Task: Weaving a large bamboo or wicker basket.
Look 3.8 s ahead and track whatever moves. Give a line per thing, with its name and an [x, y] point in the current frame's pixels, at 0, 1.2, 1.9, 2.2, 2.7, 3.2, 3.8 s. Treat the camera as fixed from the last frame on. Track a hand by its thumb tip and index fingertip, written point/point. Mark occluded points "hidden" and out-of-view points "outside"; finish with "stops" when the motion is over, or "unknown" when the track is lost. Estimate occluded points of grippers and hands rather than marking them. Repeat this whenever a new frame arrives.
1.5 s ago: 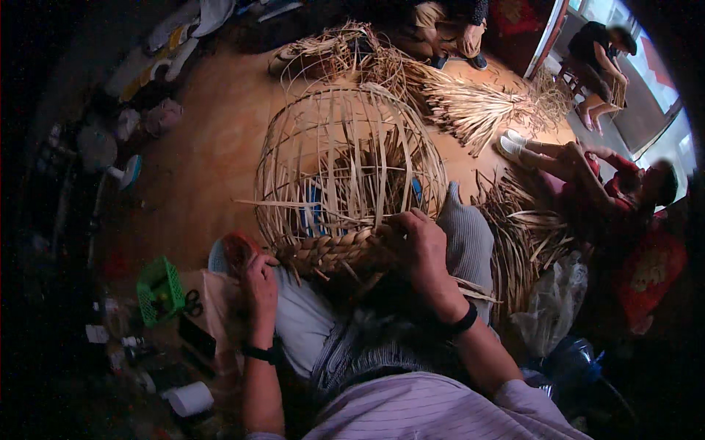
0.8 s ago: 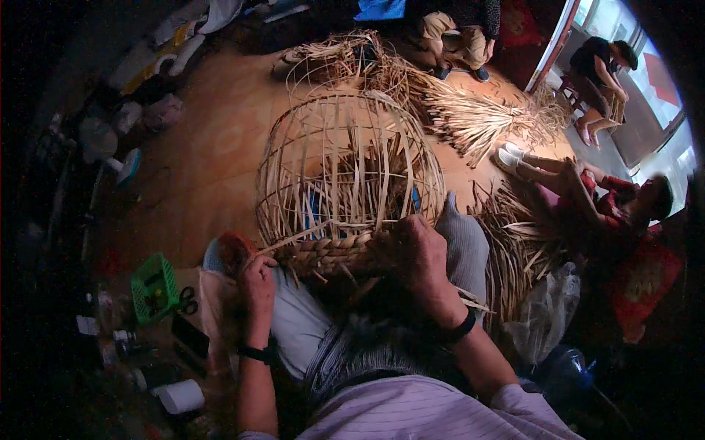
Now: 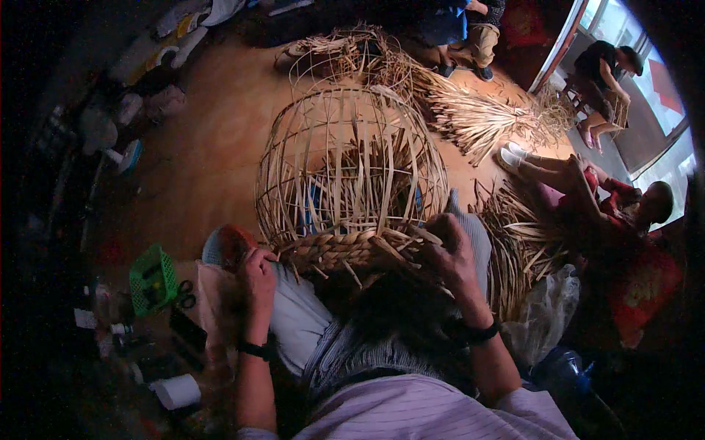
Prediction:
left hand: [262, 261]/[268, 259] [356, 250]/[365, 225] [356, 241]/[364, 227] [358, 240]/[363, 233] [368, 241]/[363, 240] [374, 232]/[364, 236] [327, 233]/[323, 239]
right hand: [423, 244]/[427, 222] [516, 244]/[503, 249] [411, 245]/[402, 228] [419, 251]/[419, 242] [413, 266]/[419, 258] [408, 228]/[419, 232] [381, 230]/[384, 216]

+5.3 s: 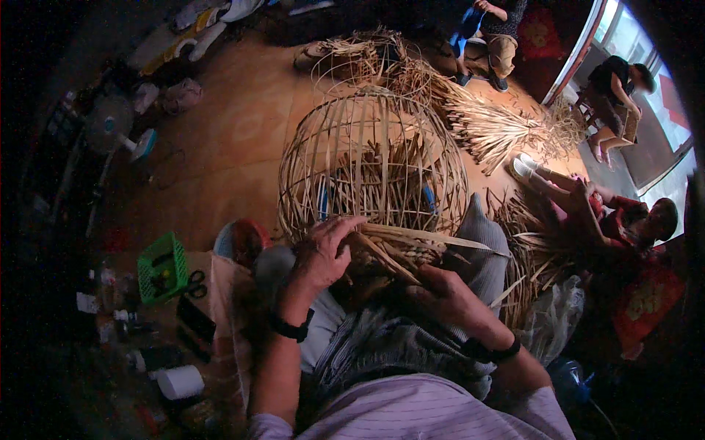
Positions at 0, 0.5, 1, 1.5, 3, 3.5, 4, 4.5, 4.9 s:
left hand: [345, 243]/[361, 219] [360, 239]/[358, 220] [352, 230]/[348, 220] [348, 240]/[360, 208] [361, 211]/[358, 211] [357, 220]/[358, 215] [359, 220]/[358, 204] [344, 232]/[336, 210] [348, 220]/[348, 212]
right hand: [410, 289]/[403, 275] [523, 193]/[483, 197] [381, 253]/[382, 227] [376, 188]/[375, 191] [382, 198]/[385, 192] [374, 203]/[366, 187] [377, 208]/[358, 184] [355, 217]/[351, 202] [364, 240]/[352, 215]

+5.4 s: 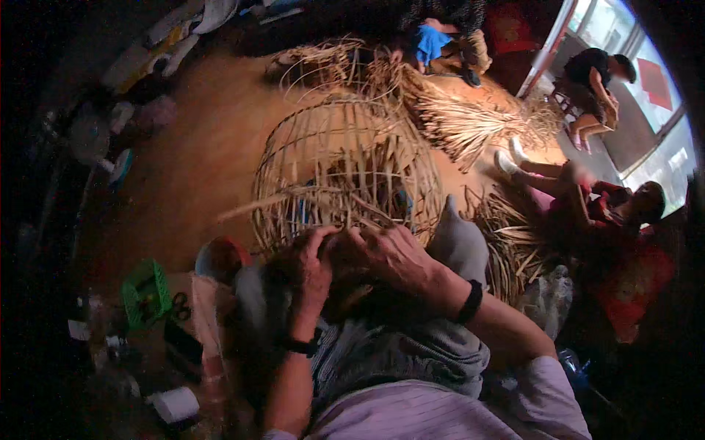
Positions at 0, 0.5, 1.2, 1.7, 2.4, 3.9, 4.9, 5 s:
left hand: [332, 244]/[335, 230] [334, 247]/[336, 231] [330, 245]/[338, 230] [333, 247]/[341, 233] [329, 256]/[338, 236] [341, 248]/[352, 228] [334, 244]/[337, 238] [335, 240]/[339, 235]
right hand: [368, 264]/[359, 238] [388, 263]/[376, 240] [386, 317]/[385, 308] [470, 251]/[482, 225] [374, 254]/[358, 216] [386, 267]/[371, 237] [396, 264]/[381, 241] [401, 258]/[388, 237]

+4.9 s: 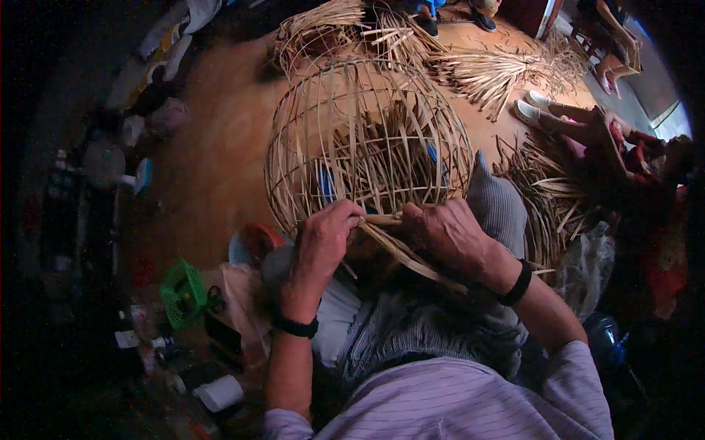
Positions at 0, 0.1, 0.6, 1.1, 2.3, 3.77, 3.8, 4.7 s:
large wicker basket frame: [369, 157] [367, 156] [356, 162] [355, 163] [359, 158] [367, 152] [366, 154] [365, 163]
left hand: [354, 220]/[357, 213] [355, 216]/[358, 209] [358, 214]/[358, 207] [357, 212]/[360, 205] [364, 220]/[361, 196] [367, 235]/[362, 190] [368, 236]/[364, 188] [355, 227]/[368, 204]
right hand: [426, 232]/[407, 209] [429, 228]/[414, 205] [398, 260]/[397, 243] [397, 278]/[399, 270] [377, 198]/[380, 186] [387, 177]/[393, 165] [396, 179]/[401, 165] [404, 213]/[402, 207]

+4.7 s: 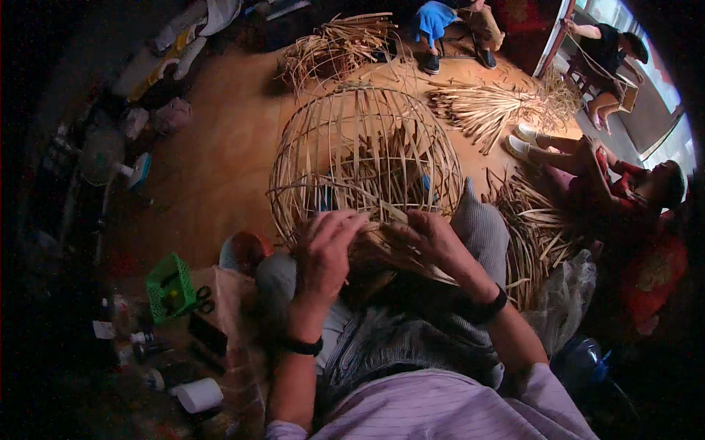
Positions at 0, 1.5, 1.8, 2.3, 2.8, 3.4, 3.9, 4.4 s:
large wicker basket frame: [366, 179] [359, 179] [356, 180] [362, 178] [377, 177] [390, 178] stops
left hand: [352, 236]/[366, 216] [365, 226]/[378, 214] [366, 223]/[379, 212] [369, 223]/[378, 210] [370, 227]/[380, 217] [344, 221]/[347, 210] [332, 221]/[333, 210] [332, 222]/[332, 211]
right hand: [398, 227]/[396, 223] [478, 222]/[461, 226] [510, 223]/[490, 227] [413, 235]/[415, 216] [415, 238]/[397, 215] [532, 267]/[534, 267] [495, 306]/[499, 301] [496, 306]/[496, 300]

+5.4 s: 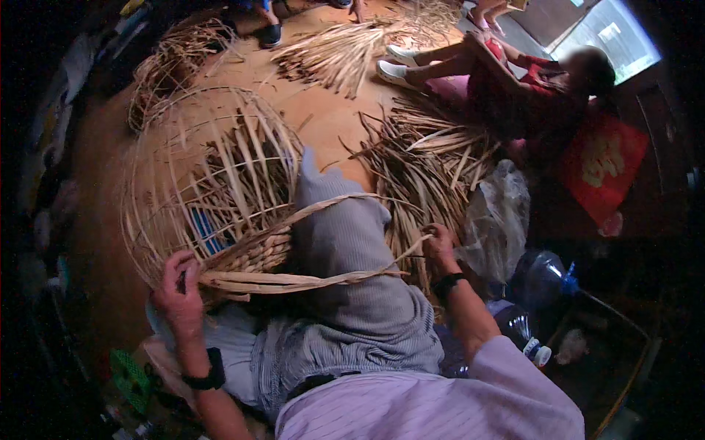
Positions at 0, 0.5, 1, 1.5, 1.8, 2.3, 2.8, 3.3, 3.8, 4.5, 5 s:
large wicker basket frame: [209, 191] [189, 208] [178, 211] [175, 213] [178, 214] [191, 200] [193, 195] [193, 197] [186, 206] [186, 210] [182, 213]
dried reed strip: [430, 240] [468, 181] [274, 237] [244, 252] [245, 251] [270, 252] [282, 253] [267, 211] [278, 214] [265, 239] [268, 241]
left hand: [190, 264]/[186, 253] [153, 269]/[149, 259] [211, 266]/[200, 251] [213, 257]/[207, 247] [213, 256]/[208, 250] [216, 263]/[207, 246] [213, 258]/[202, 245] [207, 267]/[206, 254] [212, 268]/[210, 252] [210, 260]/[213, 244] [212, 260]/[215, 245]
right hand: [425, 235]/[426, 227] [475, 178]/[471, 165] [299, 249]/[286, 230] [255, 253]/[234, 237] [253, 260]/[228, 241] [240, 267]/[227, 244] [229, 271]/[219, 241] [238, 253]/[235, 227] [262, 248]/[244, 226] [286, 270]/[273, 243] [284, 299]/[270, 286]

